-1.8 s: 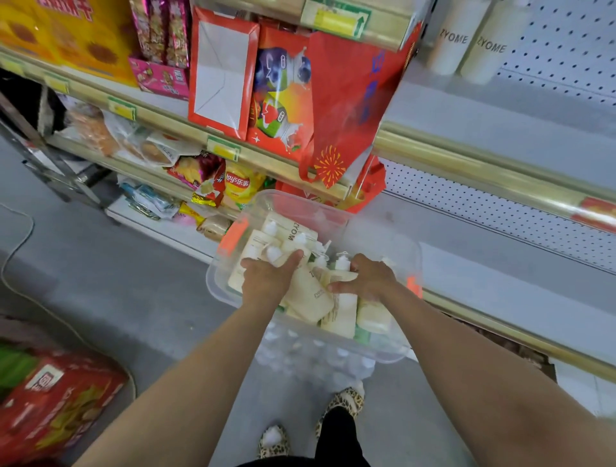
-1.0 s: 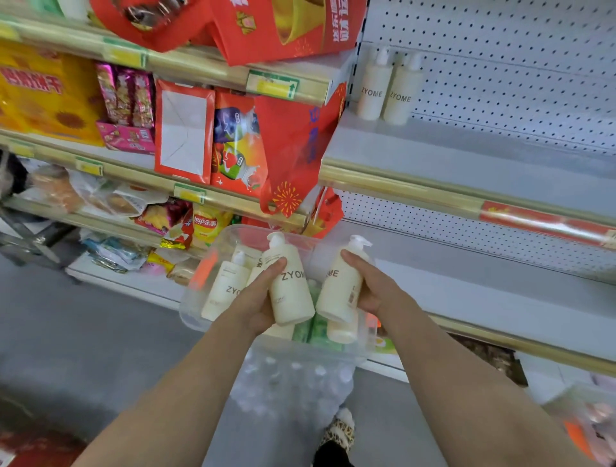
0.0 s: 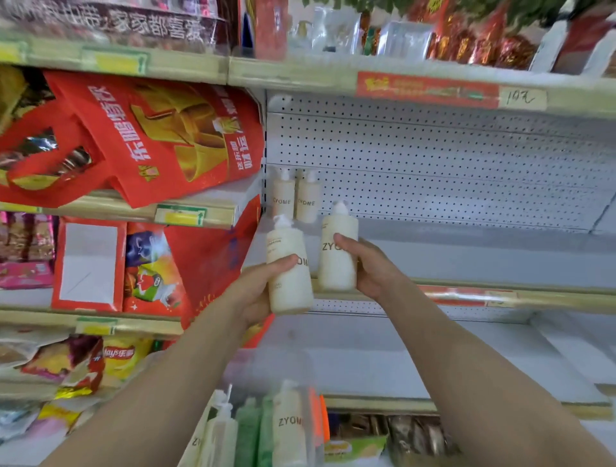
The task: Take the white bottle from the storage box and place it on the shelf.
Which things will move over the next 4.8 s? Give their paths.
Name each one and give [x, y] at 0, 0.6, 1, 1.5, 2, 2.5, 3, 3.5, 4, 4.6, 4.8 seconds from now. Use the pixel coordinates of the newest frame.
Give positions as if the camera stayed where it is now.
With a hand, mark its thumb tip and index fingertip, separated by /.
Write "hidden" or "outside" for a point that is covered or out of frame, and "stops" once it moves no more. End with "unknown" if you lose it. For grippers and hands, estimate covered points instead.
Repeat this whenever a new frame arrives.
white ZYOME pump bottle: [338, 250] [345, 215] [338, 202] [334, 200] [334, 198] [333, 198] [324, 208] [288, 205] [282, 204] [283, 186] [285, 194]
white ZYOME pump bottle: [288, 269] [302, 220] [298, 222] [301, 221] [304, 219] [302, 217] [292, 225] [271, 238] [269, 243] [294, 223] [308, 218]
left hand: [297, 263]/[301, 263] [313, 212]/[309, 205] [306, 212]/[304, 210] [311, 210]/[308, 211] [313, 208]/[310, 208] [311, 207]/[307, 206] [299, 215]/[300, 211] [280, 223]/[280, 227] [275, 230]/[276, 230] [302, 211]/[300, 210] [299, 205]/[293, 204]
right hand: [333, 240]/[331, 242] [340, 218]/[350, 206] [333, 205]/[341, 196] [332, 202]/[340, 196] [331, 200]/[338, 197] [328, 201]/[339, 197] [320, 210]/[332, 206] [281, 211]/[296, 204] [277, 208]/[290, 202] [294, 202]/[292, 203] [306, 204]/[310, 195]

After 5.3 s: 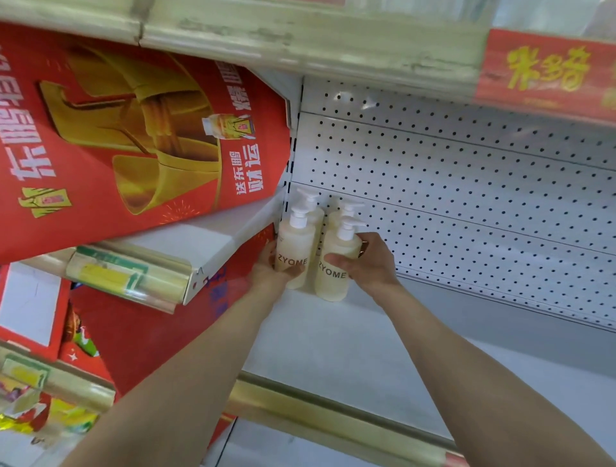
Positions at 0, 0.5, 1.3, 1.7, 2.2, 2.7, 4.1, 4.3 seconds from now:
left hand: [305, 266]/[281, 240] [311, 266]/[281, 245] [155, 331]/[154, 271] outside outside outside outside outside
right hand: [322, 258]/[352, 241] [339, 240]/[372, 233] [240, 364]/[308, 308] outside outside outside outside outside/[323, 433]

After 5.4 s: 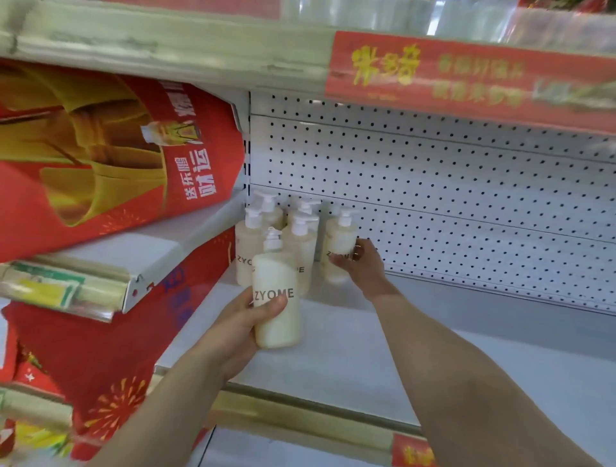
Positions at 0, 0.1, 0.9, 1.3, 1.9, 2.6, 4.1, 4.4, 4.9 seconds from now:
white ZYOME pump bottle: [339, 250] [337, 247] [334, 246] [338, 219] [338, 219] hidden hidden hidden hidden
white ZYOME pump bottle: [276, 298] [276, 297] [291, 293] [330, 285] [335, 264] [339, 255] stops
left hand: [289, 301]/[289, 285] [286, 302]/[288, 285] [304, 298]/[301, 280] [341, 289]/[325, 273] [298, 251]/[291, 237] [283, 250]/[277, 224] outside outside outside
right hand: [329, 256]/[349, 244] [328, 253]/[347, 242] [342, 228]/[349, 235] [333, 273]/[331, 262] [326, 268]/[344, 240] [334, 243]/[367, 218] outside outside outside

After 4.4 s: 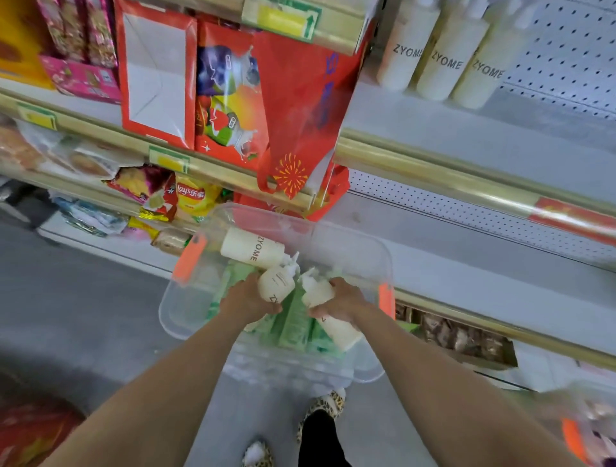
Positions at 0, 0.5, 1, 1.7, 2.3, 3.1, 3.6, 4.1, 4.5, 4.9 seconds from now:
white ZYOME pump bottle: [332, 313] [347, 277] [447, 148] [402, 78] [406, 52] [419, 48] [397, 71] [412, 62] [406, 66] [406, 66]
white ZYOME pump bottle: [272, 290] [291, 269] [362, 198] [366, 147] [389, 134] [477, 92] [445, 89] [455, 82] stops
left hand: [282, 309]/[257, 282] [303, 273]/[299, 267] [386, 213]/[377, 187] [402, 138]/[391, 123] [430, 125]/[413, 115] [488, 24]/outside [441, 29]/[417, 14] [474, 18]/outside outside [301, 63]/[255, 15]
right hand: [308, 314]/[329, 288] [338, 257]/[337, 261] [465, 112]/[447, 117] [407, 55]/[434, 35] [449, 12]/[445, 38] [509, 62]/[507, 53] [460, 71]/[488, 39] [503, 24]/[532, 16] outside [370, 73]/[397, 48]

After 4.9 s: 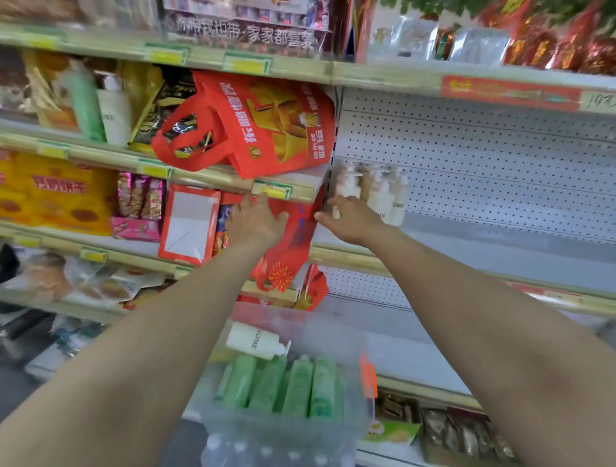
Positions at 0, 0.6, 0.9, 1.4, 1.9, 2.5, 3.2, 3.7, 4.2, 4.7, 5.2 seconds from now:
white ZYOME pump bottle: [254, 341] [250, 334] [257, 336] [269, 340] [270, 343] [248, 351] [260, 298] [332, 246] [392, 218] [413, 221] [407, 217]
green translucent bottle: [298, 387] [298, 387] [298, 387] [298, 387] [298, 387] [286, 392] [294, 336] [383, 262] [448, 210] [475, 197] [471, 197]
left hand: [284, 210]/[262, 193] [243, 337]/[226, 325] [255, 339]/[239, 320] [259, 353]/[249, 328] [267, 361]/[255, 331] [258, 337]/[250, 359] [273, 299]/[270, 297] [345, 248]/[341, 248] [412, 222]/[385, 217] [429, 230]/[406, 217] [417, 225]/[396, 213]
right hand: [317, 212]/[330, 201] [271, 341]/[281, 348] [281, 361]/[293, 360] [275, 344]/[293, 359] [282, 347]/[291, 352] [264, 379]/[285, 356] [294, 311]/[284, 321] [387, 240]/[371, 249] [438, 206]/[431, 207] [466, 199]/[467, 190] [465, 200]/[462, 192]

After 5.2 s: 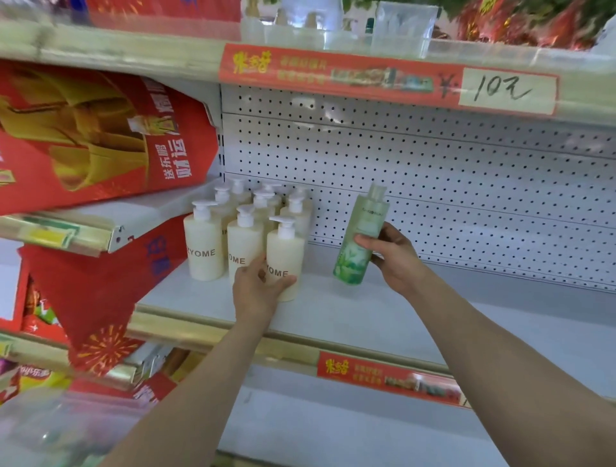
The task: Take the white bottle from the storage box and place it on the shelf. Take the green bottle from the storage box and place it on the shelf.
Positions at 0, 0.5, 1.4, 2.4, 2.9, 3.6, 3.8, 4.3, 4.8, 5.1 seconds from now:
green translucent bottle: [361, 238] [360, 241] [332, 240] [326, 219] [317, 217] [317, 217] [317, 217] [317, 217] hidden hidden
left hand: [295, 275]/[271, 256] [292, 268]/[264, 251] [291, 256]/[280, 235] [290, 253]/[279, 234] [282, 261]/[269, 225] [97, 292]/[87, 267] [47, 364]/[49, 344] outside outside outside
right hand: [355, 241]/[359, 227] [354, 246]/[359, 233] [327, 249]/[338, 227] [321, 225]/[335, 210] [329, 212]/[350, 201] [159, 300]/[199, 272] [133, 375]/[175, 344] outside outside outside

